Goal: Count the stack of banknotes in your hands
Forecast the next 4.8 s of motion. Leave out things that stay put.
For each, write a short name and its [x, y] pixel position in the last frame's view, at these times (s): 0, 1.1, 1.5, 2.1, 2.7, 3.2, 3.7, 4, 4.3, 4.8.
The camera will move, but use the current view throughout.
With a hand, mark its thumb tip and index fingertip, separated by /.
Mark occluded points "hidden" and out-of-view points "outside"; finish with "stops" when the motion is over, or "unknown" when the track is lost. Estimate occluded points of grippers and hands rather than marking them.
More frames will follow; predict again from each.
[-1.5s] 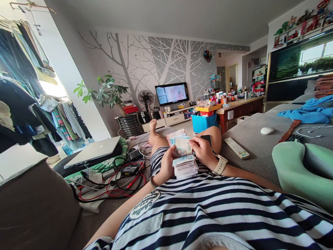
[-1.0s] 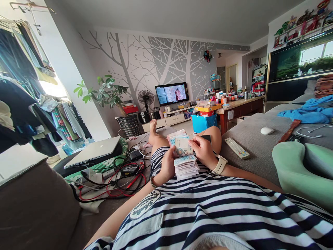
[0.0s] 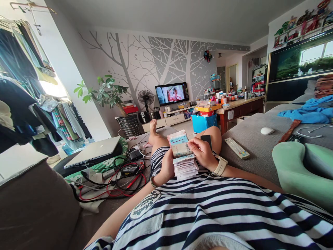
left hand: [183, 152]/[181, 151] [182, 150]/[181, 151] [181, 149]/[182, 151] [176, 148]/[179, 151] [177, 148]/[178, 149] [179, 147]/[179, 148] [176, 146]/[178, 149] [179, 148]/[179, 151] [181, 150]/[179, 151] [179, 145]/[179, 151]

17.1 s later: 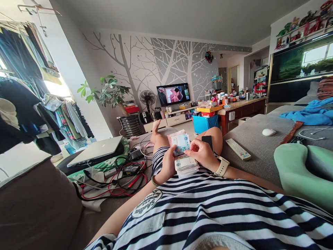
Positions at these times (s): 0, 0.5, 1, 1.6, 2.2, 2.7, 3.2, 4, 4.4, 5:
right hand: [183, 152]/[192, 152] [185, 149]/[192, 145] [189, 143]/[195, 150] [188, 145]/[193, 150] [189, 145]/[189, 149] stops

